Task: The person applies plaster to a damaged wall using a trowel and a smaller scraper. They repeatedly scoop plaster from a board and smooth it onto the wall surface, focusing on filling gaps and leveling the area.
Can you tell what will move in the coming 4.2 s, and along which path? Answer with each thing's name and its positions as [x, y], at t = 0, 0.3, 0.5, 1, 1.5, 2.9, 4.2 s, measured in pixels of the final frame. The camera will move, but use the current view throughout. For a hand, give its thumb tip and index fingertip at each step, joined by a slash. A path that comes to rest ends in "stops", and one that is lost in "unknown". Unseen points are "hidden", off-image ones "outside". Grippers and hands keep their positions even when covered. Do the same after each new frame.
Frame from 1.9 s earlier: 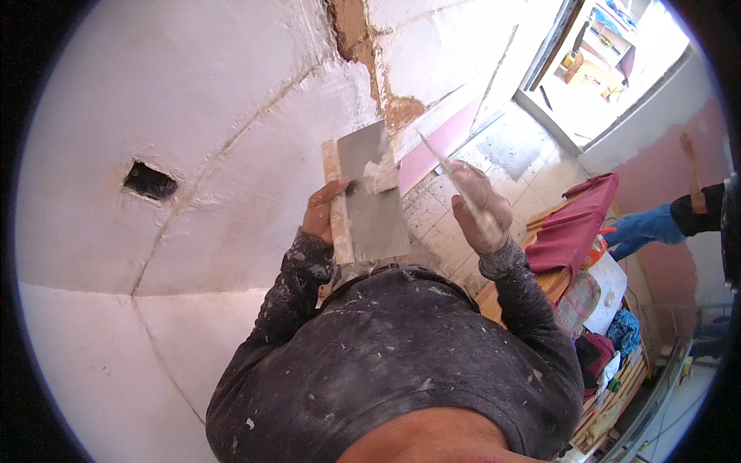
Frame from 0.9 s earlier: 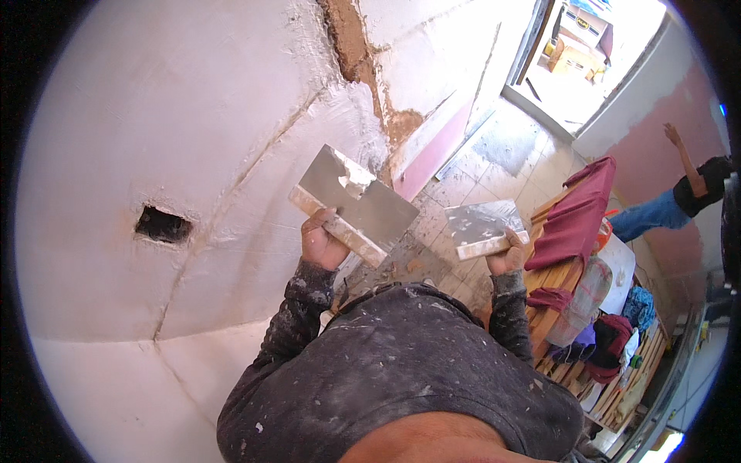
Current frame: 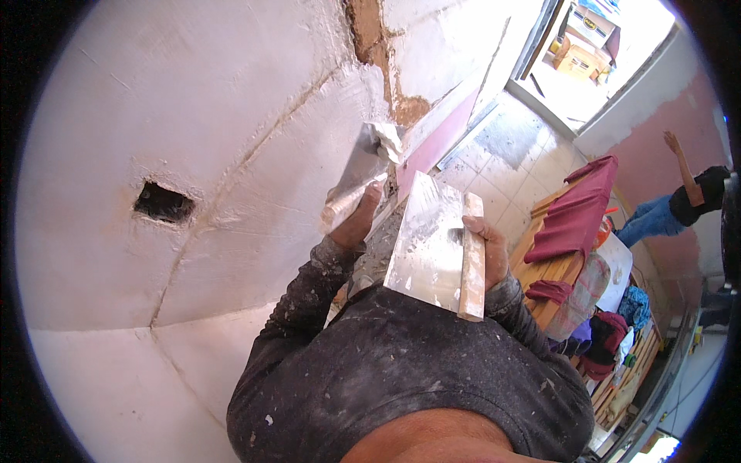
wide steel plaster scraper with wooden grip: [364, 174] [377, 188] [399, 190] [350, 222] [253, 236] [255, 248] [257, 252]
plaster-smeared steel scraper with wooden grip: [438, 245] [435, 234] [443, 231] [463, 199] [384, 168] [361, 182] [371, 207]
left hand: [377, 191]/[373, 173] [380, 186]/[376, 157] [400, 198]/[401, 169] [355, 241]/[348, 223] [249, 253]/[243, 243] [248, 265]/[241, 255] [245, 271]/[243, 258]
right hand: [469, 220]/[437, 214] [465, 200]/[434, 197] [470, 196]/[437, 190] [486, 188]/[474, 190] [377, 189]/[379, 181] [365, 169]/[366, 169] [366, 192]/[368, 180]

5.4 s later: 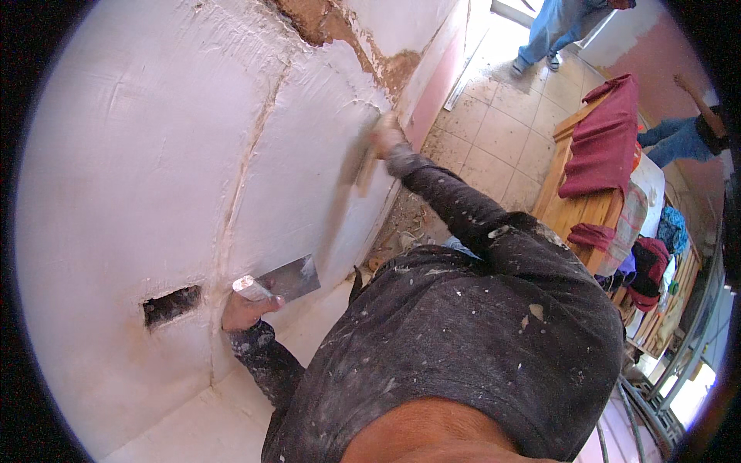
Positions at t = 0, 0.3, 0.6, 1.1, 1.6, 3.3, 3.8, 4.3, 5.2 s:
wide steel plaster scraper with wooden grip: [281, 282] [283, 285] [284, 284] [284, 283] [283, 281] [346, 192] [175, 168] [229, 282] [256, 294]
plaster-smeared steel scraper with wooden grip: [368, 156] [375, 198] [338, 149] [370, 142] [384, 161] [454, 119] [394, 175] [331, 167] [350, 78]
left hand: [279, 302]/[270, 294] [280, 304]/[271, 294] [281, 308]/[270, 295] [281, 301]/[269, 291] [281, 302]/[271, 289] [332, 208]/[334, 184] [209, 207]/[195, 198] [232, 308]/[208, 284] [248, 309]/[240, 277]
right hand: [369, 138]/[367, 140] [367, 189]/[370, 186] [335, 129]/[338, 135] [370, 119]/[367, 125] [379, 143]/[378, 145] [470, 142]/[441, 121] [400, 184]/[383, 158] [347, 168]/[327, 141] [338, 109]/[336, 75]

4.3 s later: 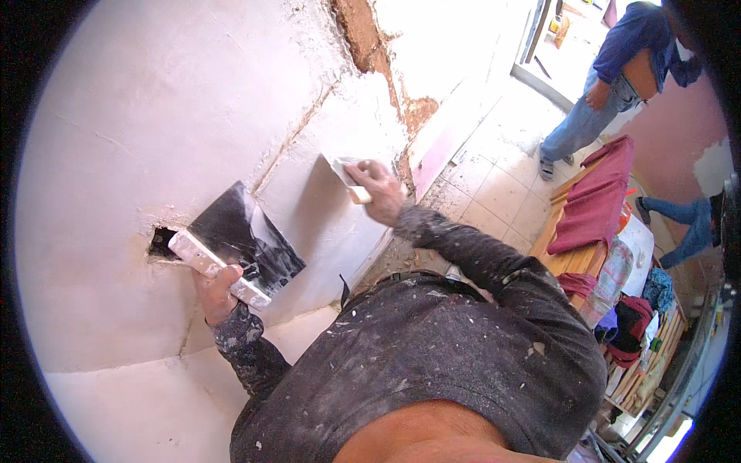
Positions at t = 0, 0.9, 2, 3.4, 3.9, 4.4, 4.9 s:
wide steel plaster scraper with wooden grip: [237, 245] [255, 270] [258, 265] [258, 264] [344, 209] [354, 173] [357, 226]
plaster-smeared steel scraper with wooden grip: [350, 178] [383, 107] [332, 144] [364, 163] [423, 246] [489, 147] [450, 204]
left hand: [234, 268]/[216, 242] [244, 280]/[244, 252] [247, 280]/[248, 248] [249, 276]/[251, 247] [319, 219]/[332, 201] [343, 194]/[342, 182] [340, 244]/[344, 223]
right hand: [363, 183]/[352, 154] [367, 131]/[373, 101] [332, 169]/[338, 143] [370, 165]/[368, 159] [435, 272]/[410, 277] [484, 176]/[477, 153] [475, 182]/[450, 178]

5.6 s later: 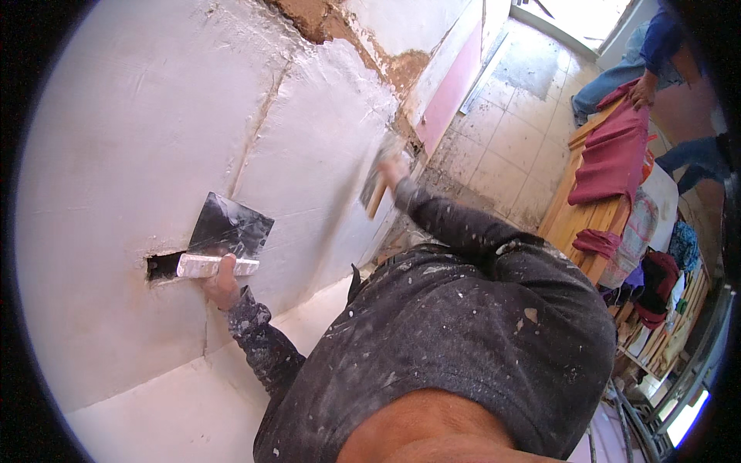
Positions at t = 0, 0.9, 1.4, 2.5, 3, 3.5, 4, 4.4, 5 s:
wide steel plaster scraper with wooden grip: [227, 236] [230, 235] [232, 230] [348, 117] [461, 132] [591, 116] [626, 75] [655, 92] [684, 95]
plaster-smeared steel scraper with wooden grip: [383, 176] [331, 135] [370, 131] [415, 161] [588, 186] [654, 170] [677, 140] [672, 188] [688, 206]
left hand: [225, 253]/[199, 244] [229, 257]/[203, 248] [231, 251]/[207, 240] [348, 154]/[373, 142] [445, 112]/[464, 98] [578, 90]/[584, 93] [631, 56]/[633, 65] [661, 83]/[663, 94] [690, 85]/[690, 99]
right hand: [376, 160]/[376, 159] [334, 122]/[335, 120] [372, 111]/[373, 110] [426, 209]/[384, 198] [577, 200]/[575, 177] [653, 177]/[652, 173] [695, 150]/[687, 154] [690, 197]/[684, 185] [694, 227]/[690, 224]

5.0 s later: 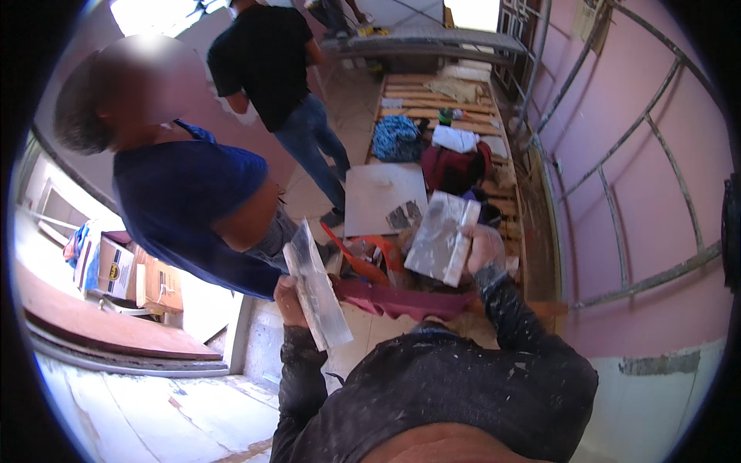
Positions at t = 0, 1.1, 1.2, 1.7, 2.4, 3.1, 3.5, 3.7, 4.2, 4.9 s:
wide steel plaster scraper with wooden grip: [316, 287] [350, 232] [350, 232] [346, 238] [359, 222] [326, 361] [311, 437] [327, 442] [392, 447] outside
plaster-smeared steel scraper with wooden grip: [443, 238] [382, 179] [382, 181] [384, 192] [407, 199] [409, 290] [349, 363] [343, 374] [364, 361] outside
left hand: [290, 272]/[313, 271] [333, 221]/[332, 231] [334, 220]/[332, 230] [329, 227]/[332, 237] [339, 214]/[347, 213] [294, 368]/[306, 349] [296, 456]/[289, 430] [316, 462]/[306, 440] outside/[374, 461] outside
right hand: [467, 225]/[457, 224] [381, 185]/[383, 182] [382, 186]/[384, 183] [377, 198]/[375, 197] [415, 195]/[411, 193] [425, 279]/[414, 273] [369, 348]/[344, 342] [371, 372]/[346, 359] [376, 350]/[369, 345] outside

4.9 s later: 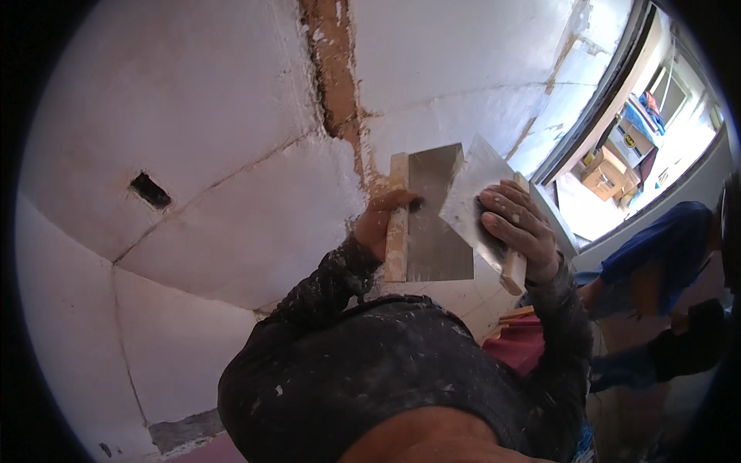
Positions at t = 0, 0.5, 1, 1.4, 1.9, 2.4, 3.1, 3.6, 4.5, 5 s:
wide steel plaster scraper with wooden grip: [426, 215] [356, 242] [358, 261] [362, 259] [309, 269] [309, 268] [280, 270] [244, 298] [310, 282] [332, 240]
plaster-smeared steel scraper with wooden grip: [484, 211] [399, 215] [448, 240] [468, 325] [465, 310] [461, 329] [384, 267] [340, 237] [361, 278] [421, 252]
left hand: [404, 196]/[417, 199] [338, 235]/[354, 225] [336, 258]/[344, 252] [336, 259]/[346, 247] [288, 276]/[294, 257] [283, 278]/[296, 265] [264, 282]/[272, 261] [232, 317]/[235, 293] [297, 288]/[308, 276] [324, 252]/[324, 232]
right hand: [488, 247]/[481, 219] [416, 252]/[384, 234] [458, 249]/[445, 236] [464, 315]/[462, 316] [467, 306]/[466, 307] [465, 313]/[463, 311] [396, 257]/[393, 259] [346, 225]/[348, 228] [365, 306]/[351, 281] [414, 280]/[404, 252]

